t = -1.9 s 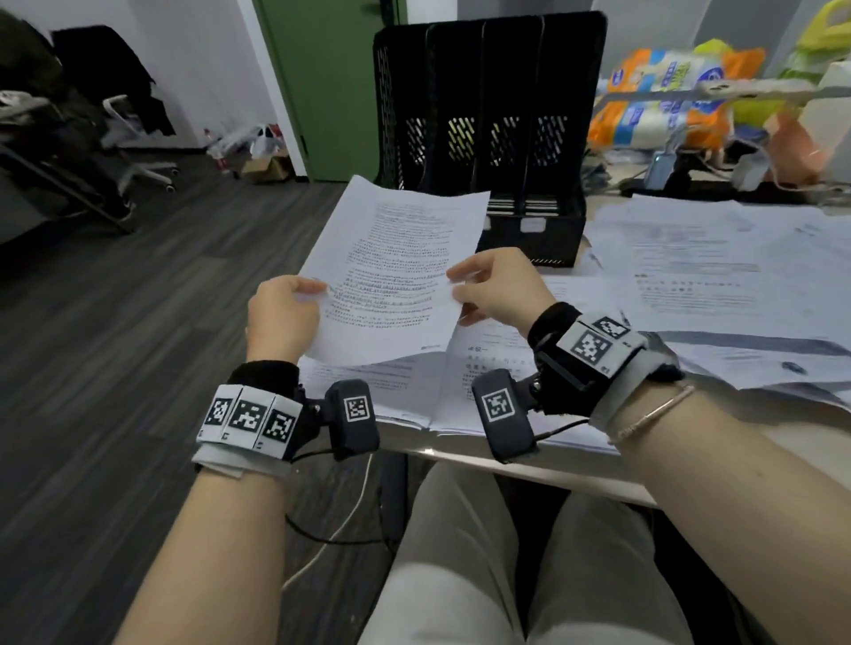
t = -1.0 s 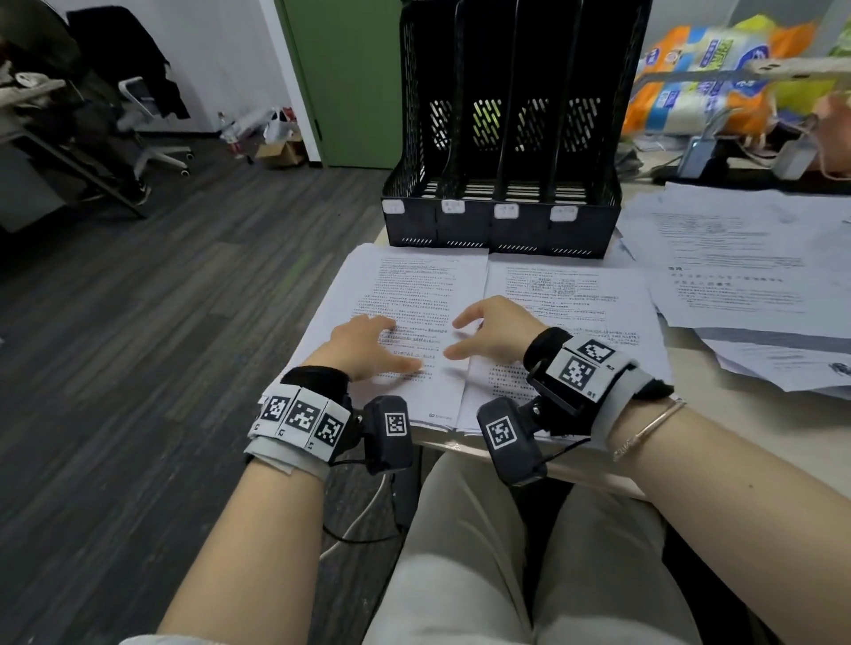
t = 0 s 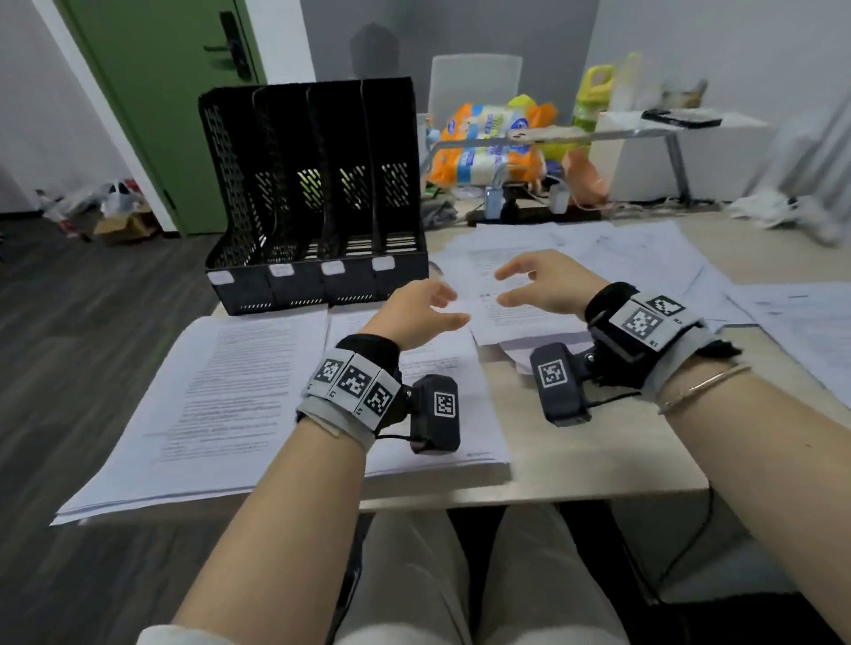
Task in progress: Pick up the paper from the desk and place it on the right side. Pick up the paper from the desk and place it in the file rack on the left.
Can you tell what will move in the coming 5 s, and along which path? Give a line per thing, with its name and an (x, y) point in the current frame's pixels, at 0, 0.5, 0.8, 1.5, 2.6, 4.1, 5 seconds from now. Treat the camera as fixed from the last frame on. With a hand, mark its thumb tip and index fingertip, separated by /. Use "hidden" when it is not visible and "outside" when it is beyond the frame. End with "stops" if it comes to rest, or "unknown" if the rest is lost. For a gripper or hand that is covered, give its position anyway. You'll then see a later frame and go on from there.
sheet with large-print lines: (505, 286) (505, 286) (531, 283) (562, 298) (587, 220) (405, 313) (401, 384)
left hand: (470, 316)/(456, 297) (510, 348)/(501, 317) (503, 343)/(513, 329) (528, 332)/(515, 322) (513, 288)/(546, 264) (350, 346)/(351, 324) (404, 422)/(393, 381)
right hand: (497, 298)/(494, 277) (578, 340)/(574, 309) (590, 325)/(579, 321) (652, 327)/(642, 305) (685, 310)/(678, 291) (485, 329)/(477, 314) (469, 375)/(466, 357)

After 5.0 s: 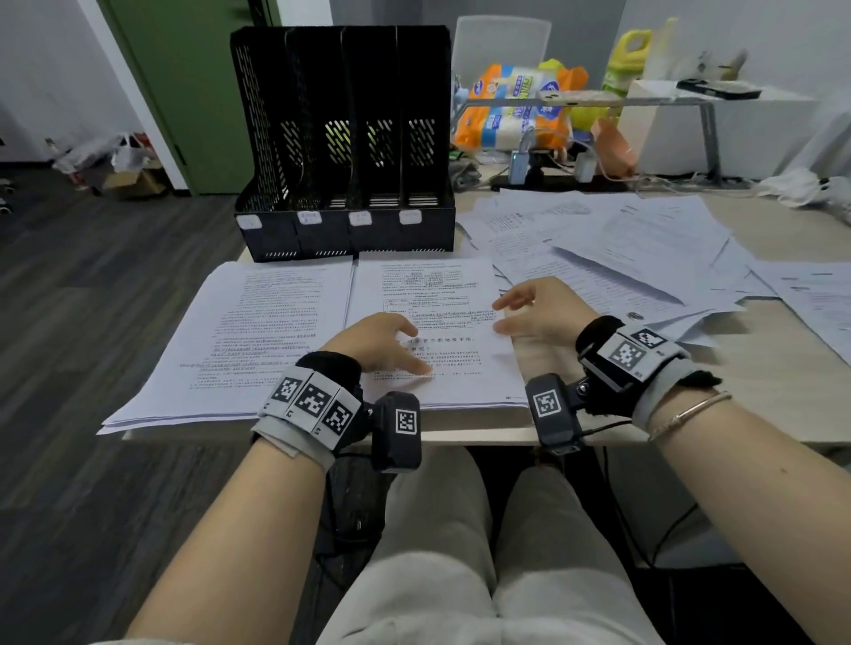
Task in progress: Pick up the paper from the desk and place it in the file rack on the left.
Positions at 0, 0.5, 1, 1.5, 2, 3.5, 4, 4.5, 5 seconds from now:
sheet with sparse text and headings: (638, 246) (638, 246) (638, 246) (657, 236) (664, 245) (561, 181) (639, 196) (719, 183) outside
left hand: (430, 365)/(418, 329) (518, 287)/(505, 265) (597, 293)/(585, 270) (589, 330)/(574, 290) (573, 260)/(553, 223) (479, 248)/(510, 231) (554, 264)/(575, 238) (669, 266)/(683, 228) (833, 295)/(845, 248)
right hand: (494, 326)/(492, 309) (538, 277)/(530, 265) (654, 282)/(649, 275) (670, 294)/(674, 277) (708, 259)/(694, 289) (625, 257)/(610, 244) (729, 267)/(713, 241) (781, 288)/(767, 259) outside

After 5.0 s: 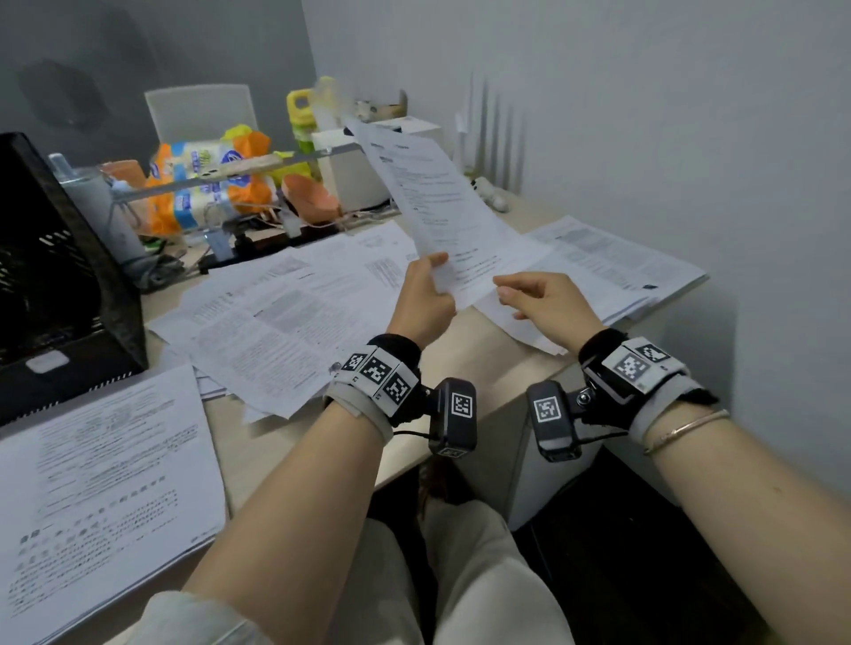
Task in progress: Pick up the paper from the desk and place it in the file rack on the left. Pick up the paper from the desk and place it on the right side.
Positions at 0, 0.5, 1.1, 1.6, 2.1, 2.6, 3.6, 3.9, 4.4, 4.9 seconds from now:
sheet with sparse text and headings: (445, 213) (545, 235) (535, 285) (526, 291) stops
two-column sheet with small drawing: (279, 332) (279, 332) (279, 332) (279, 332) (279, 332) (279, 332) (297, 337) (305, 326) (294, 265) (220, 259)
left hand: (447, 297)/(443, 256) (525, 301)/(519, 270) (520, 349)/(541, 335) (501, 319)/(507, 297) (361, 313)/(359, 283) (274, 355)/(251, 321) (248, 381)/(242, 357) (243, 379)/(264, 354) (243, 354)/(255, 316) (168, 369)/(161, 324)
right hand: (501, 288)/(493, 276) (573, 279)/(574, 268) (580, 314)/(587, 294) (551, 295)/(571, 265) (420, 300)/(423, 276) (348, 343)/(358, 316) (362, 351)/(375, 337) (377, 324)/(383, 322) (378, 300)/(378, 291) (316, 321)/(319, 296)

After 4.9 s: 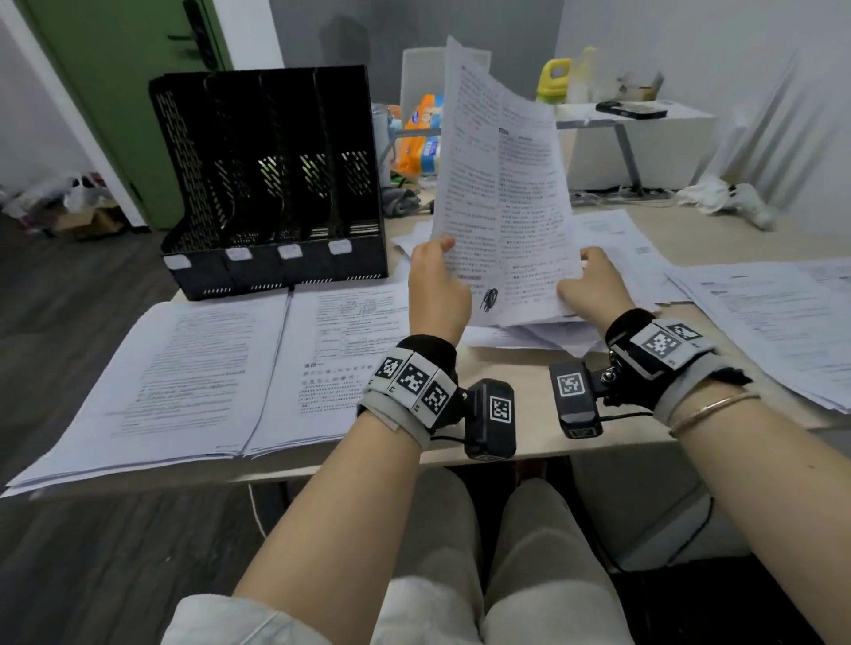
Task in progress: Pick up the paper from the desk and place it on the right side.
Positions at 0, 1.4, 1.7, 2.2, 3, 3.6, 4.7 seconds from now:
two-column sheet with small drawing: (503, 199) (414, 211) (493, 216) (610, 220) outside outside outside
left hand: (446, 278)/(449, 240) (348, 289)/(361, 254) (430, 280)/(441, 251) (531, 289)/(548, 256) (845, 301)/(839, 256) outside outside/(845, 346)
right hand: (564, 280)/(569, 258) (486, 282)/(491, 246) (568, 292)/(578, 252) (702, 293)/(699, 251) outside outside outside

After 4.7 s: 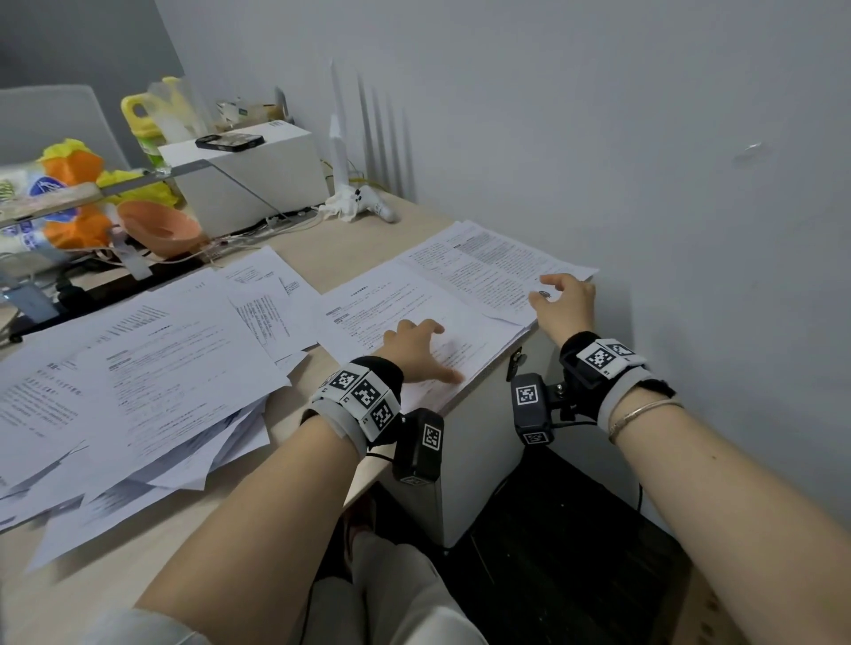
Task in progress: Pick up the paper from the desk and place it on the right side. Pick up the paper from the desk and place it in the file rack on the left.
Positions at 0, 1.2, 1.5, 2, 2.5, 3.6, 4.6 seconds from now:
two-column sheet with small drawing: (495, 269) (444, 295) stops
sheet with sparse text and headings: (173, 372) (173, 372) (173, 372) (186, 388) (155, 319) (98, 289) (400, 261)
left hand: (462, 377)/(440, 327) (128, 429)/(114, 403) (94, 477)/(76, 460) (79, 480)/(105, 465) (15, 455)/(29, 404) (20, 452)/(22, 392) (342, 360)/(331, 325)
right hand: (533, 292)/(540, 279) (225, 381)/(237, 363) (239, 405)/(261, 370) (261, 396)/(238, 393) (249, 381)/(195, 380) (198, 360)/(194, 354) (437, 321)/(427, 303)

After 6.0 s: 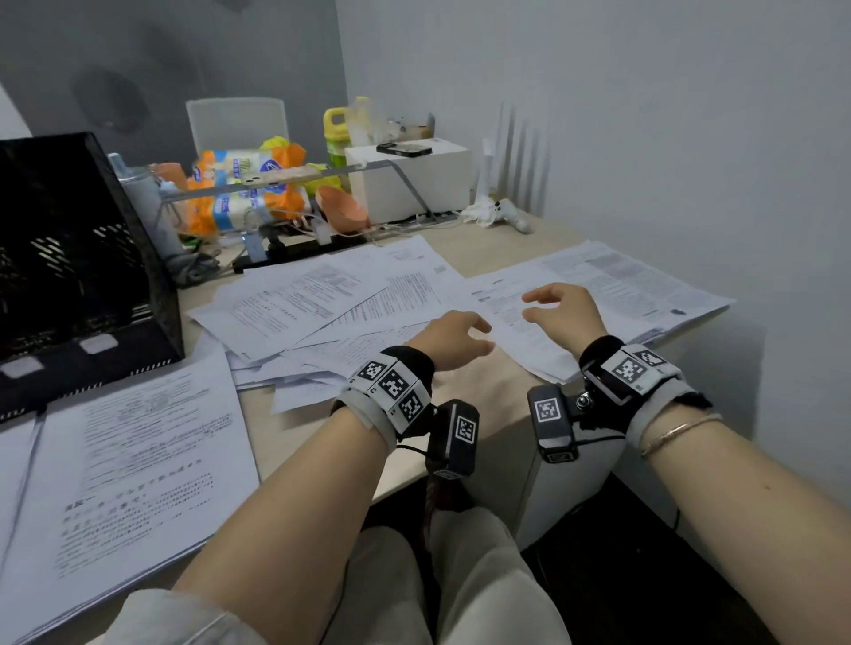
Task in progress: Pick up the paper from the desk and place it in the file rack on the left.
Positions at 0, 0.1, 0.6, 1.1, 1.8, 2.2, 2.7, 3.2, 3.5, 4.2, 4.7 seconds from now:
sheet with large-print lines: (293, 303) (293, 303) (293, 303) (293, 303) (280, 301) (307, 298) (359, 308) (359, 283) (331, 277) (150, 263) (93, 265)
left hand: (492, 343)/(488, 329) (463, 338)/(461, 326) (325, 343)/(323, 331) (217, 386)/(218, 371) (214, 386)/(199, 372) (215, 308)/(233, 324) (276, 366)/(301, 355) (294, 339)/(316, 333) (262, 344)/(286, 339) (57, 375)/(77, 344) (9, 417)/(68, 370)
right hand: (524, 311)/(520, 299) (498, 309)/(492, 297) (358, 324)/(353, 318) (243, 376)/(237, 358) (293, 332)/(285, 324) (367, 284)/(373, 310) (421, 349)/(414, 333) (437, 322)/(404, 309) (409, 316)/(373, 303) (279, 324)/(227, 310) (258, 331)/(204, 317)

